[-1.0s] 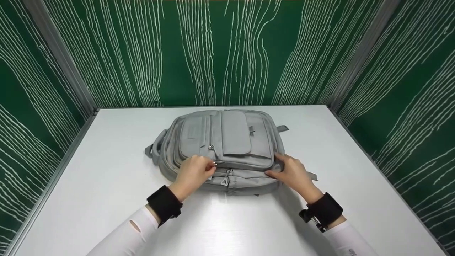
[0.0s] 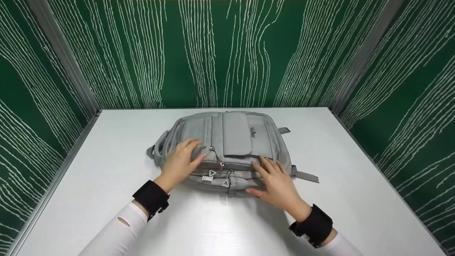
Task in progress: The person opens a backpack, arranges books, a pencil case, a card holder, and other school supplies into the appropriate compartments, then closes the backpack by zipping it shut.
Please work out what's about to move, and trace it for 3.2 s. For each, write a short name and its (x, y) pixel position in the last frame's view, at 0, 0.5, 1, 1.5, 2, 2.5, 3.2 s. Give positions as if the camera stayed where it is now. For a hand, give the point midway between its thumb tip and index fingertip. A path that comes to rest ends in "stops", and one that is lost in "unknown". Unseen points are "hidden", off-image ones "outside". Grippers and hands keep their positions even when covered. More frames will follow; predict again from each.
gray backpack: (223, 151) (225, 150) (232, 150) (234, 153) (235, 153) (236, 156) (235, 157)
left hand: (214, 148) (216, 156) (237, 178) (222, 144) (217, 136) (219, 149) (226, 161)
right hand: (259, 173) (267, 176) (291, 164) (267, 162) (240, 171) (261, 169) (274, 155)

